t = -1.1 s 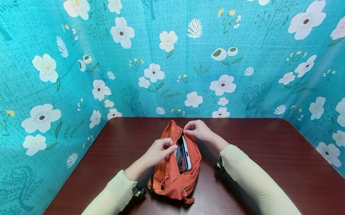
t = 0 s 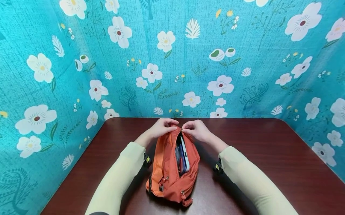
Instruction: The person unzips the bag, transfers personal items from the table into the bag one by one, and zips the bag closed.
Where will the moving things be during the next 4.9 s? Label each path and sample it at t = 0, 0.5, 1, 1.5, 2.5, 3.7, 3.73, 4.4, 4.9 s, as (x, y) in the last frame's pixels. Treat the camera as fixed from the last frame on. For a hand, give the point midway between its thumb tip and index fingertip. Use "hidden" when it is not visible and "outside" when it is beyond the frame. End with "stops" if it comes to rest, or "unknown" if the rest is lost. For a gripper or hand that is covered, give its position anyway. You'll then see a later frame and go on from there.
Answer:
orange zippered waist bag: (174, 165) (174, 166) (174, 166) (172, 165) (172, 165) (174, 164) (174, 165) (181, 164) (182, 163)
left hand: (180, 126) (180, 130) (181, 129) (179, 128) (177, 129) (173, 137) (173, 139) (176, 169) (173, 169)
right hand: (185, 131) (184, 131) (185, 132) (185, 142) (185, 177) (187, 183) (187, 183) (193, 156) (196, 141)

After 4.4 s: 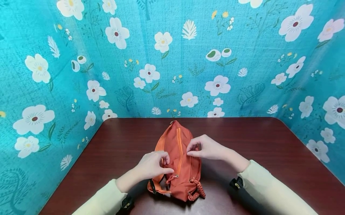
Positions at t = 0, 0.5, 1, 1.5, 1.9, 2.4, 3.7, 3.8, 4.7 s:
orange zippered waist bag: (179, 162) (180, 162) (177, 162) (176, 163) (177, 159) (179, 155) (196, 152) stops
left hand: (174, 168) (171, 168) (166, 169) (166, 167) (165, 160) (170, 166) (178, 142) (179, 142) (179, 147)
right hand: (190, 155) (193, 141) (189, 135) (192, 139) (200, 141) (202, 141) (221, 149) stops

